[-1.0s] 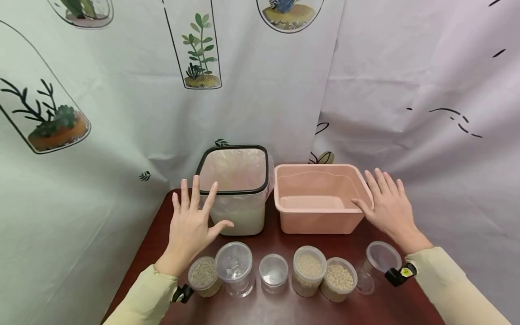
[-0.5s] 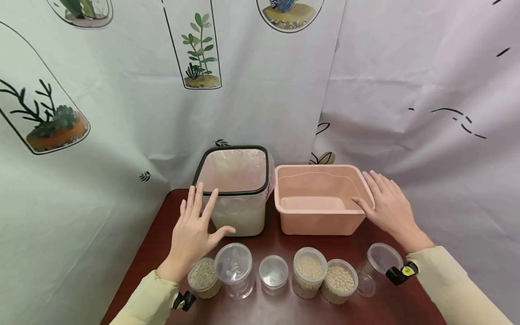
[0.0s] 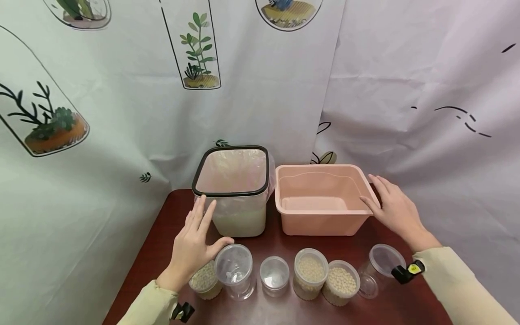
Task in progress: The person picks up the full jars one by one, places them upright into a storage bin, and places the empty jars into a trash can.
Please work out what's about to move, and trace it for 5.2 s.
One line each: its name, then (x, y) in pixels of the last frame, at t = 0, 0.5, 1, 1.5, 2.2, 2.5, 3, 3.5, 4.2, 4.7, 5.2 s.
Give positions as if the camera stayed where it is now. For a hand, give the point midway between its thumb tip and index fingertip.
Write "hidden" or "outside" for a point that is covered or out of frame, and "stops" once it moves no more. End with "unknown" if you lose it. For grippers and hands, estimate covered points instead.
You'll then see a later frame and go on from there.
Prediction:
short clear jar of white beans: (206, 281) (206, 281) (206, 281) (206, 281) (206, 281) (206, 281) (208, 276) (208, 276) (200, 268) (191, 255) (191, 243)
left hand: (217, 224) (213, 230) (203, 240) (200, 254) (203, 267) (204, 270) (207, 278) (206, 278) (197, 268) (186, 256) (185, 242)
right hand: (365, 189) (371, 191) (370, 197) (371, 205) (374, 207) stops

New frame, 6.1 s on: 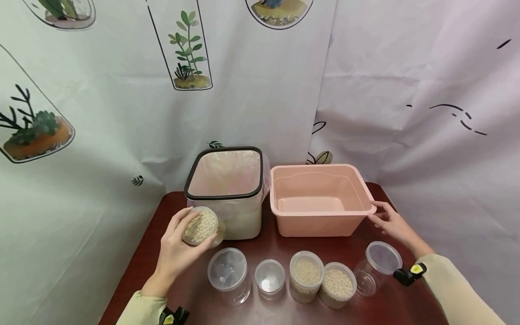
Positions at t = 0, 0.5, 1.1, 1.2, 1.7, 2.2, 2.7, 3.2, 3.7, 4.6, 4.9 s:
short clear jar of white beans: (202, 227) (221, 219) (247, 210) (250, 209) (267, 201) (273, 198) (282, 194) (291, 191) (298, 187) (300, 190) (299, 192)
left hand: (200, 227) (220, 220) (247, 212) (251, 211) (269, 204) (276, 200) (285, 196) (293, 192) (301, 187) (301, 188) (299, 192)

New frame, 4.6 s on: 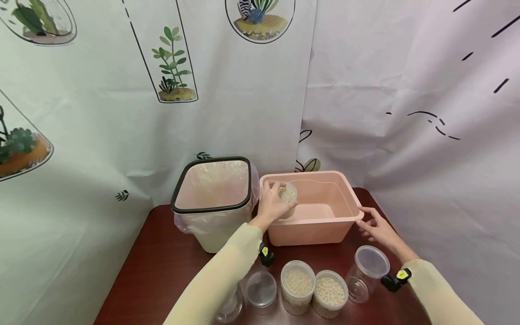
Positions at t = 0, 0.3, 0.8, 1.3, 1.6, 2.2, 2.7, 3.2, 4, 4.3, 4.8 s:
short clear jar of white beans: (287, 198) (286, 200) (285, 204) (288, 208) (288, 210) (285, 217) stops
left hand: (289, 195) (287, 199) (287, 204) (288, 211) (288, 213) (288, 204) (290, 204) (292, 215) (293, 242) (296, 252) (299, 264)

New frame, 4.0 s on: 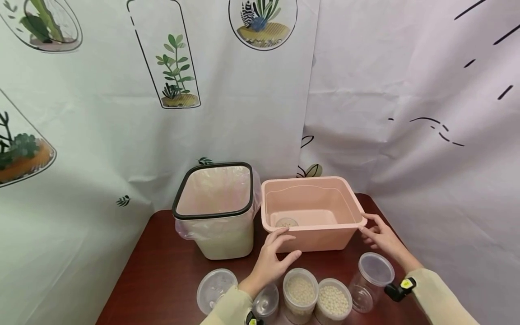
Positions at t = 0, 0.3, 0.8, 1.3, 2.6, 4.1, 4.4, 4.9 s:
tall clear jar of white beans: (300, 294) (300, 294) (300, 294) (300, 294) (302, 293) (302, 274) (303, 270) (303, 260)
left hand: (296, 249) (299, 259) (302, 271) (307, 286) (308, 296) (306, 274) (307, 270) (308, 259)

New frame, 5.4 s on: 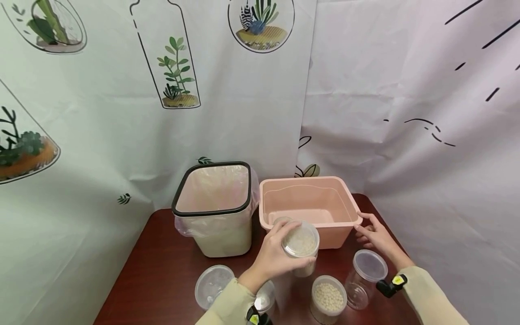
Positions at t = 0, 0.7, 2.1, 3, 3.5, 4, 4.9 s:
tall clear jar of white beans: (301, 246) (304, 229) (305, 202) (305, 197) (308, 199) (311, 203) (315, 207)
left hand: (306, 246) (308, 229) (307, 199) (306, 192) (308, 196) (310, 202) (315, 205)

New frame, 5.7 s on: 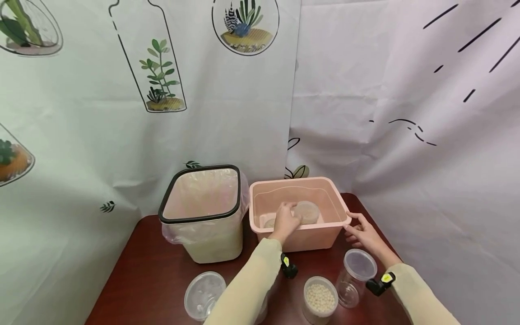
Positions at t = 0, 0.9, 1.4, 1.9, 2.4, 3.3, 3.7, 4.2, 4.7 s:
left hand: (297, 212) (305, 216) (310, 223) (314, 238) (315, 257) (318, 282) (320, 293) (323, 299) (326, 307)

